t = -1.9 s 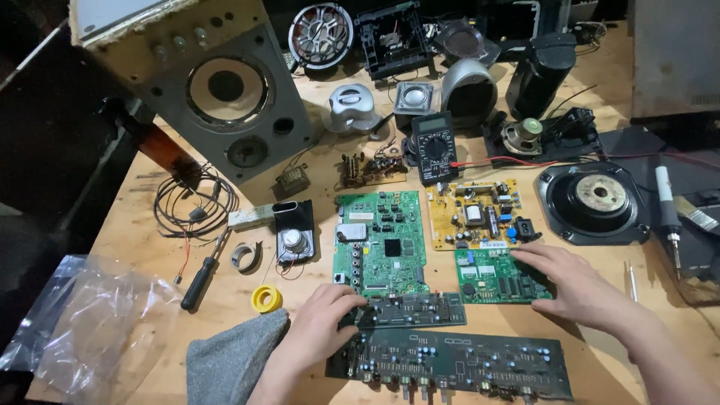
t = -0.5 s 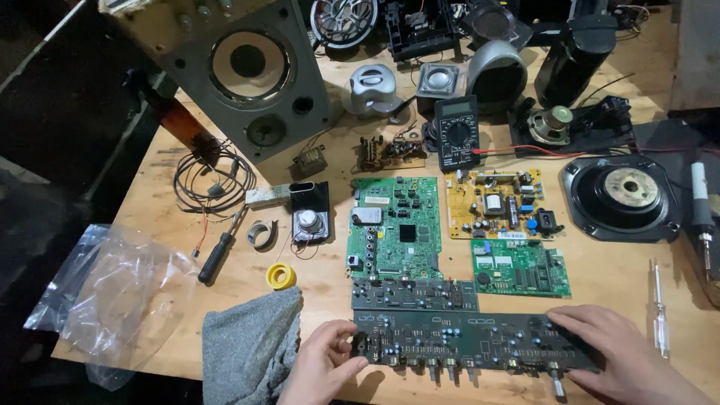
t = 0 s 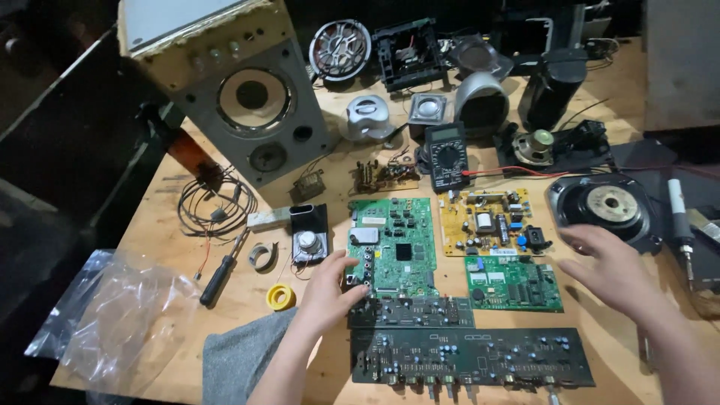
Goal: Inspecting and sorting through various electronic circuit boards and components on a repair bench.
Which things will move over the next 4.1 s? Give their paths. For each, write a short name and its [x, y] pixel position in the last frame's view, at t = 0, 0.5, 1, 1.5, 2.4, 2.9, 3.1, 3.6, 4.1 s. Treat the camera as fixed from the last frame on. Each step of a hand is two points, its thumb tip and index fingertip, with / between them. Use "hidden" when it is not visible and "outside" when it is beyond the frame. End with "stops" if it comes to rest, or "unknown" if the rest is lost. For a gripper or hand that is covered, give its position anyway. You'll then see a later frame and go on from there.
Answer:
left hand: [365, 287]/[358, 262] [384, 265]/[380, 232] [372, 271]/[374, 236] [375, 269]/[373, 231] [461, 258]/[464, 218] [488, 253]/[491, 222] [493, 256]/[492, 216] stops
right hand: [560, 263]/[557, 232] [490, 249]/[483, 215] [492, 251]/[482, 215] [491, 258]/[478, 215] [529, 292]/[519, 256] [537, 258]/[535, 226] [533, 253]/[529, 230] stops

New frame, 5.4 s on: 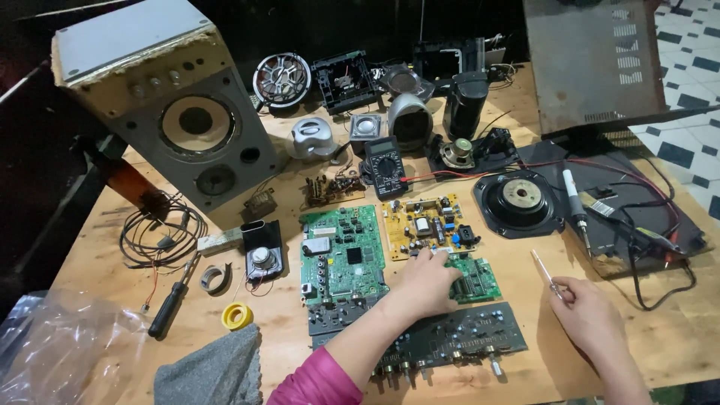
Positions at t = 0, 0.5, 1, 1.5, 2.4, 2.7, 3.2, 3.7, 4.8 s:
clear tester screwdriver: [552, 282] [547, 280] [511, 273] stops
left hand: [456, 306]/[460, 274] [454, 304]/[460, 271] [332, 327]/[329, 301] [323, 370]/[317, 350] [309, 349]/[302, 327] [315, 339]/[304, 310] [317, 339]/[308, 315] [306, 317]/[294, 290] [308, 292]/[307, 266]
right hand: [552, 292]/[551, 285] [550, 292]/[554, 284] [511, 302]/[506, 289] [516, 330]/[518, 314] [510, 317]/[509, 303] [425, 324]/[416, 297] [410, 331]/[399, 303] [456, 291]/[448, 266] [383, 309]/[372, 277]

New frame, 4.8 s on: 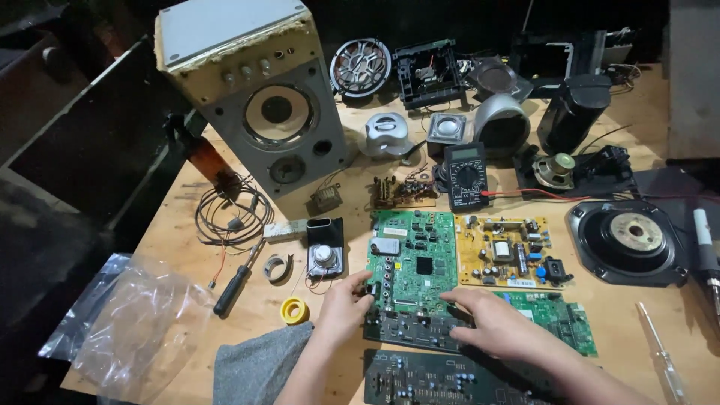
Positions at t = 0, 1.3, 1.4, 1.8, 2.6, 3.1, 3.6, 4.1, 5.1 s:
small dark circuit board: [419, 331] [422, 335] [421, 334] [428, 335] [433, 333] [433, 331] [431, 333] stops
left hand: [369, 298]/[371, 269] [384, 355]/[377, 325] [383, 356]/[376, 326] [381, 358]/[372, 327] [378, 333]/[380, 312] [380, 327]/[379, 320] [379, 328]/[379, 323] [379, 333]/[378, 318] [381, 404]/[374, 369]
right hand: [450, 334]/[439, 295] [461, 348]/[450, 326] [460, 345]/[448, 325] [499, 345]/[482, 312] [578, 334]/[574, 317] [583, 332]/[586, 308] [585, 337]/[588, 315] [591, 341]/[585, 307] outside/[603, 375]

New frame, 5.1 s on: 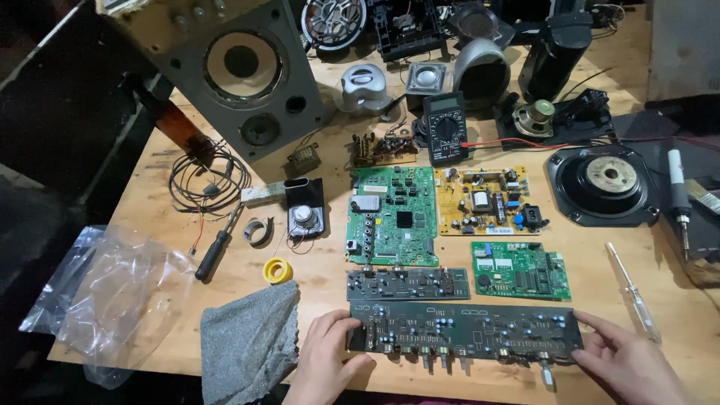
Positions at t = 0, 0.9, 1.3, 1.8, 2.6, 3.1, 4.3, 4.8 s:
left hand: [365, 355]/[357, 322] [352, 290]/[356, 279] [351, 287]/[354, 289] [355, 285]/[360, 282] stops
right hand: [577, 353]/[574, 315] [581, 336]/[579, 305] [586, 337]/[583, 306] [590, 336]/[587, 305] [587, 333]/[585, 305] [581, 309]/[579, 283] [520, 301]/[498, 245] [527, 303]/[498, 248]

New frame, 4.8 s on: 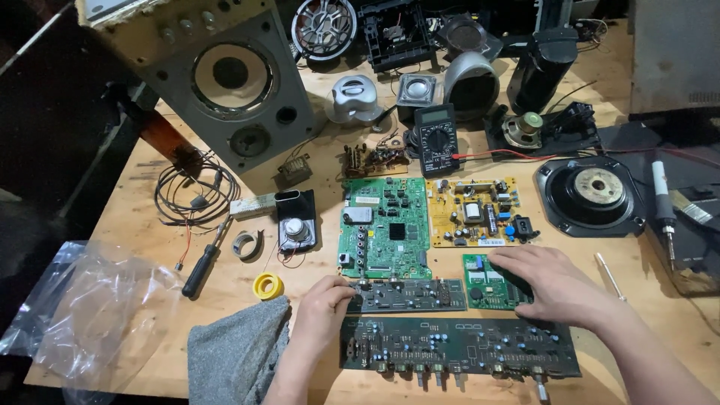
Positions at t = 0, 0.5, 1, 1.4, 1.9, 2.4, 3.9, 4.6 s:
left hand: [350, 297]/[354, 293] [350, 297]/[355, 292] [340, 277]/[339, 257] [359, 272]/[355, 245] [359, 267]/[373, 222] [356, 262]/[366, 224] stops
right hand: [519, 311]/[490, 257] [520, 310]/[493, 256] [546, 261]/[540, 226] [534, 253]/[528, 220] [561, 266]/[558, 232] [560, 266]/[558, 238] [480, 229]/[473, 204] [482, 233]/[472, 207]

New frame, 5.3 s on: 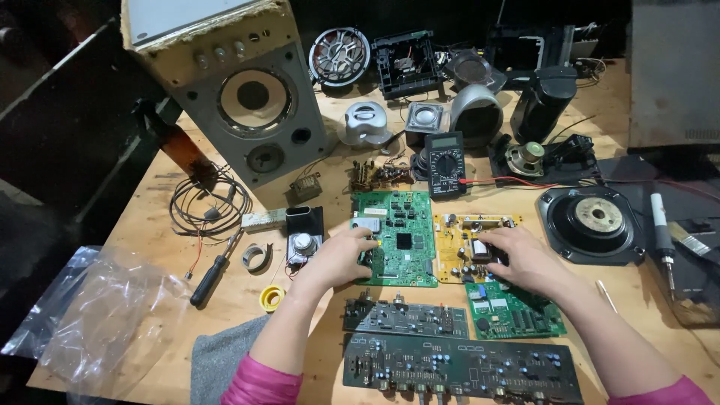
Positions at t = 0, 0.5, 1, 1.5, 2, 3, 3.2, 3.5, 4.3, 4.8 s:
right hand: [489, 268]/[480, 241] [492, 259]/[484, 232] [456, 161]/[465, 157] [453, 160]/[455, 156] [455, 160]/[464, 149] [637, 342]/[645, 323] [583, 326]/[583, 304] [534, 296]/[529, 272] [529, 271]/[525, 245] [540, 273]/[539, 246]

